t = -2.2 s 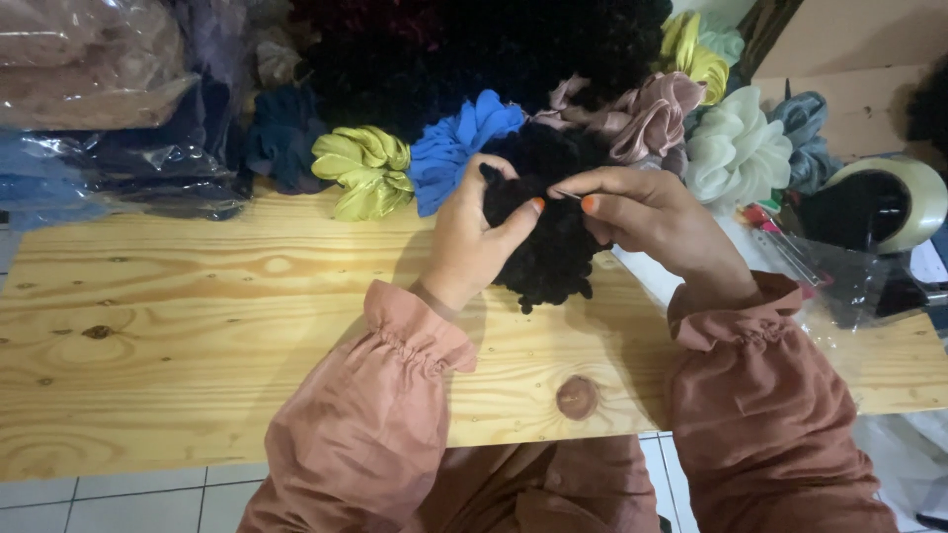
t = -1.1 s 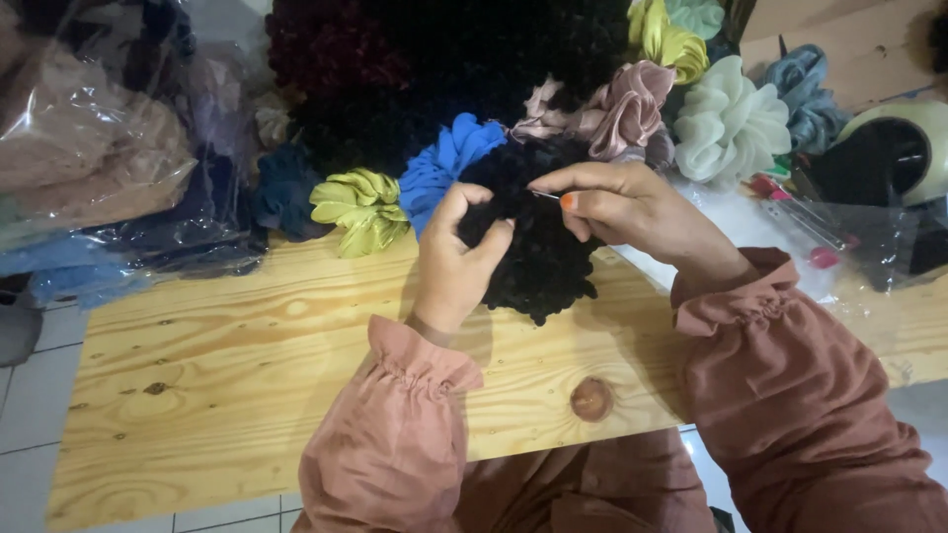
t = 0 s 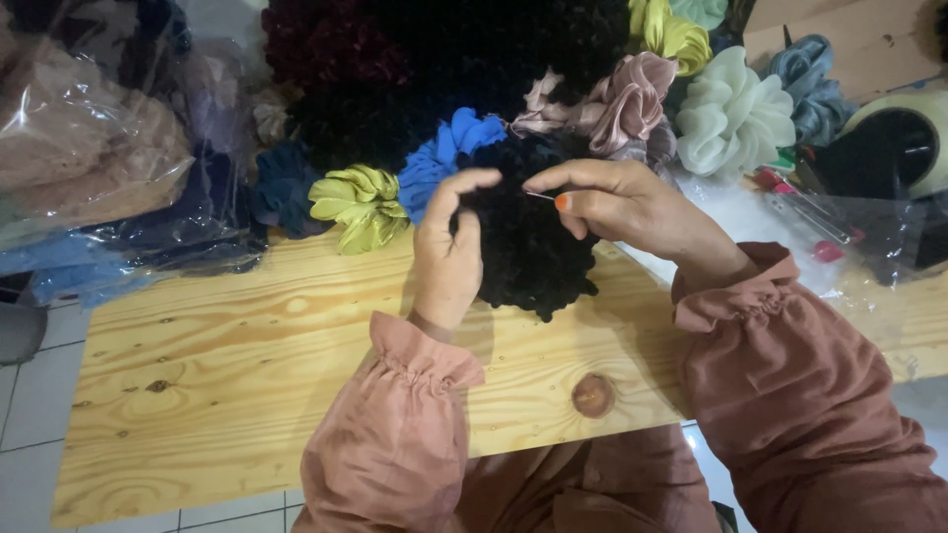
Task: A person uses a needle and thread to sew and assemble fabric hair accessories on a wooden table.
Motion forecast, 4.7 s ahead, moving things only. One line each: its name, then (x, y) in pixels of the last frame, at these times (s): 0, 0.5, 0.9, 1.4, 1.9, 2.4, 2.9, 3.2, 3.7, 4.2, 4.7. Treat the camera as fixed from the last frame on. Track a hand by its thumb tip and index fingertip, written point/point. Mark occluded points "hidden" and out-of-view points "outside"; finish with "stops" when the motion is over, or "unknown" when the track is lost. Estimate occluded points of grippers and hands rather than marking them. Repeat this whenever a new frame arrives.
black ruffled scrunchie: (533, 232) (531, 233) (531, 234) (526, 234) (526, 239) (528, 239) (520, 240) (522, 242) (489, 193) (490, 201) (492, 203)
small metal thread snips: (551, 198) (547, 199) (546, 222) (543, 239) (551, 210) (545, 212) (552, 210) (549, 221) (548, 217) (542, 212) (541, 207)
left hand: (466, 204)/(493, 171) (498, 198)/(490, 193) (481, 198)/(470, 191) (471, 206)/(487, 206) (518, 222)/(494, 219) (521, 226)/(498, 216) (459, 180)/(451, 167) (499, 202)/(490, 202) (494, 218)/(464, 151) (495, 198)/(483, 185) (490, 196)/(488, 191)
right hand: (568, 201)/(525, 186) (565, 199)/(522, 187) (561, 220)/(519, 199) (556, 238)/(520, 228) (565, 209)/(525, 203) (561, 212)/(523, 203) (565, 210)/(528, 200) (564, 218)/(524, 206) (566, 220)/(521, 188) (561, 215)/(515, 195) (553, 208)/(516, 193)

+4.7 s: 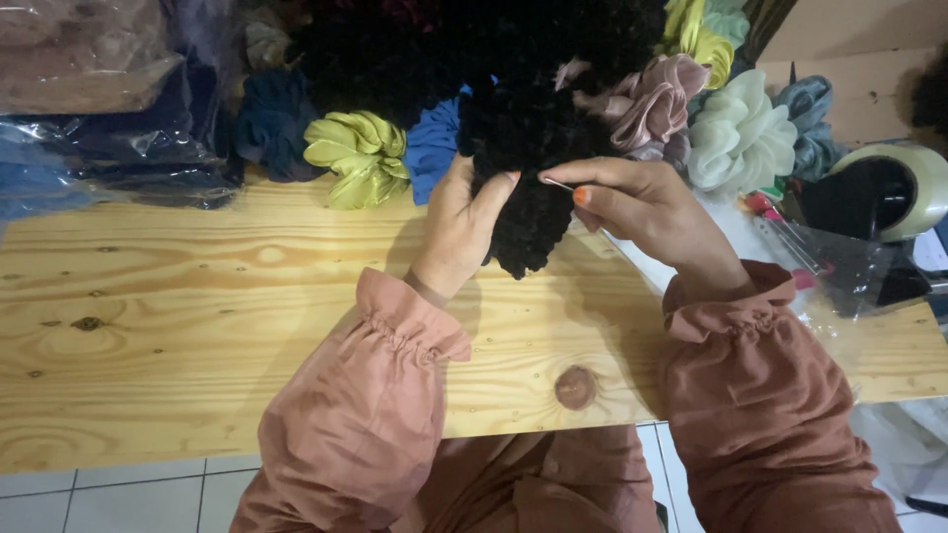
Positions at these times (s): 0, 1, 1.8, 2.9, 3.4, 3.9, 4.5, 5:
black ruffled scrunchie: (520, 175) (521, 176) (535, 174) (529, 168) (539, 170) (533, 176) (536, 175) (517, 179)
small metal thread snips: (569, 188) (578, 182) (565, 195) (585, 178) (566, 216) (572, 194) (583, 187) (540, 190)
left hand: (514, 168)/(510, 163) (522, 184)/(503, 161) (541, 203)/(523, 140) (504, 191)/(492, 137) (522, 172)/(503, 153) (509, 168)/(496, 158) (489, 172)/(497, 144) (459, 145)/(484, 155)
right hand: (581, 190)/(546, 168) (593, 186)/(556, 157) (574, 197)/(544, 178) (596, 182)/(566, 163) (578, 221)/(542, 178) (588, 203)/(551, 175) (604, 195)/(568, 173) (556, 190)/(516, 171)

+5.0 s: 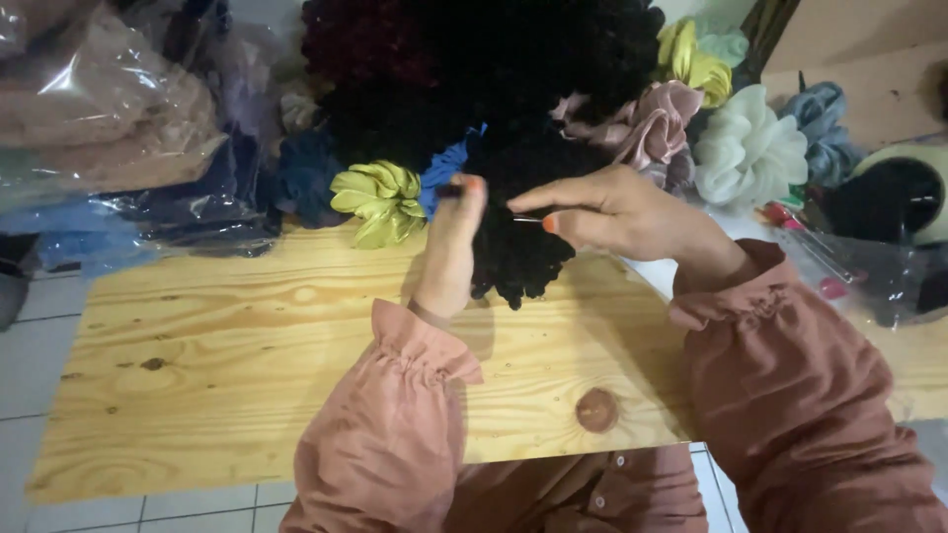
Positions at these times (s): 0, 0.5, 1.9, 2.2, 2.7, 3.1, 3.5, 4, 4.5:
small metal thread snips: (539, 221) (549, 204) (566, 220) (568, 217) (572, 216) (572, 215) (570, 217) (569, 211) (568, 225)
left hand: (466, 184)/(493, 190) (512, 207)/(500, 192) (523, 221)/(497, 194) (518, 215)/(493, 189) (514, 215)/(491, 188) (523, 223)/(500, 192) (518, 219)/(501, 199) (511, 229)/(500, 197) (520, 214)/(497, 200)
right hand: (554, 219)/(515, 205) (565, 206)/(535, 195) (578, 222)/(548, 213) (579, 217)/(549, 205) (581, 216)/(552, 201) (590, 220)/(558, 201) (584, 217)/(551, 206) (583, 215)/(551, 205) (580, 224)/(548, 210)

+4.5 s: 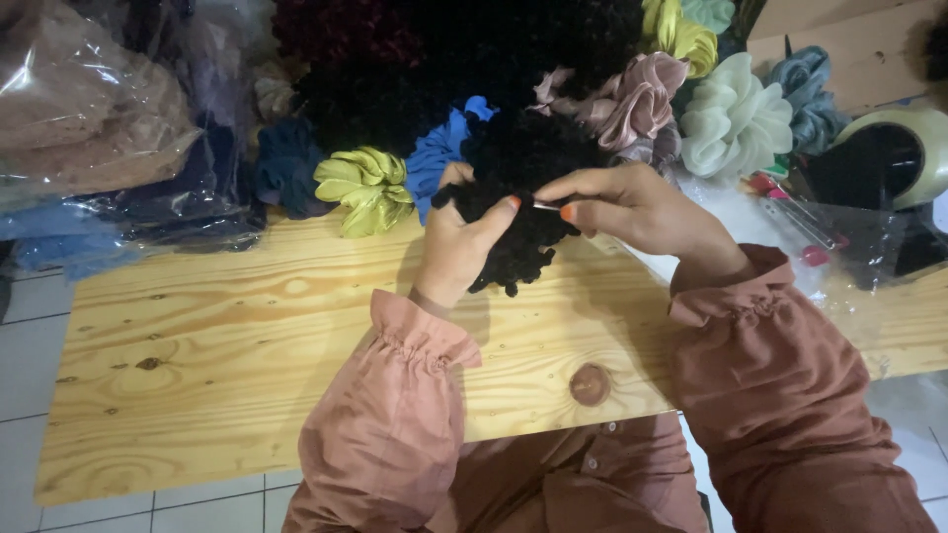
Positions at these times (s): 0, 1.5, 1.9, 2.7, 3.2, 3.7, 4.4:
small metal thread snips: (557, 209) (556, 198) (560, 197) (560, 227) (561, 194) (573, 193) (561, 191)
left hand: (509, 198)/(485, 185) (508, 202)/(482, 185) (505, 200)/(482, 184) (514, 198)/(486, 189) (519, 204)/(489, 190) (512, 200)/(482, 189) (527, 210)/(492, 190)
right hand: (569, 207)/(536, 194) (567, 199)/(535, 188) (574, 199)/(541, 191) (576, 228)/(535, 202) (574, 196)/(542, 187) (583, 186)/(549, 193) (578, 190)/(540, 175)

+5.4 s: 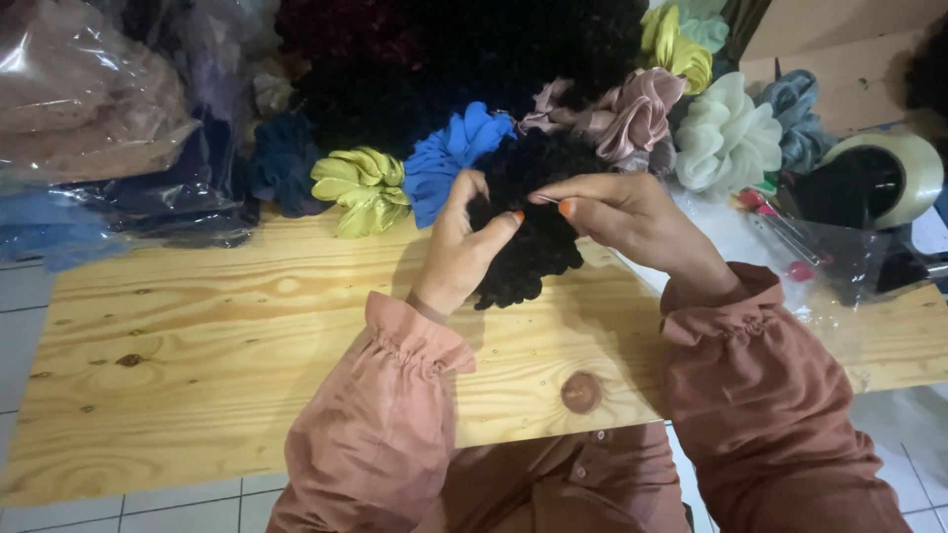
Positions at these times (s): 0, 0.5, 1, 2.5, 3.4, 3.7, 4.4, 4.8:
black ruffled scrunchie: (527, 216) (522, 210) (523, 214) (529, 216) (523, 217) (491, 207) (499, 211) (511, 202)
small metal thread snips: (555, 203) (574, 203) (545, 229) (564, 216) (564, 202) (555, 185) (541, 190) (551, 177)
left hand: (516, 214)/(494, 198) (498, 197)/(480, 189) (501, 193)/(480, 191) (522, 212)/(498, 190) (504, 193)/(485, 173) (467, 173)/(448, 155) (481, 180)/(461, 166) (493, 175)/(475, 160)
right hand: (570, 204)/(537, 190) (588, 210)/(555, 199) (558, 232)/(527, 210) (581, 219)/(549, 208) (580, 205)/(549, 197) (570, 188)/(536, 175) (552, 194)/(523, 183) (561, 174)/(532, 165)

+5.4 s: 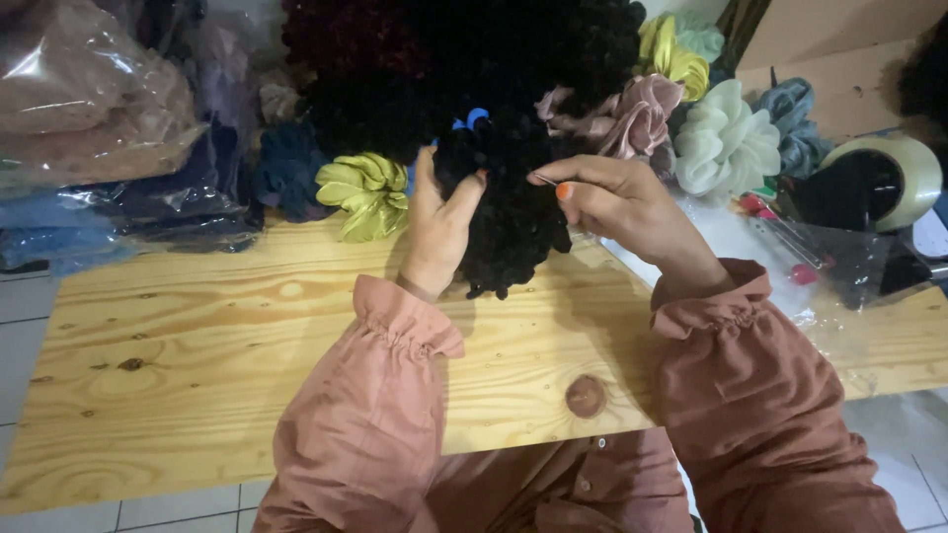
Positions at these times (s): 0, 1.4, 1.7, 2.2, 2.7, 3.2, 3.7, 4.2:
black ruffled scrunchie: (505, 203) (514, 210) (514, 209) (530, 214) stops
small metal thread snips: (552, 184) (554, 184) (558, 187) (552, 185) (546, 195) (570, 184) (557, 191) (558, 208)
left hand: (487, 167)/(469, 153) (501, 186)/(482, 161) (499, 194)/(474, 141) (505, 183)/(504, 188) (519, 198)/(496, 169) (521, 205)/(496, 167) (496, 211)/(503, 151) (524, 197)/(504, 161)
right hand: (564, 188)/(536, 172) (565, 186)/(538, 181) (564, 189)/(535, 174) (565, 188)/(534, 174) (558, 197)/(533, 187) (579, 194)/(552, 167) (566, 194)/(549, 178) (568, 212)/(544, 199)

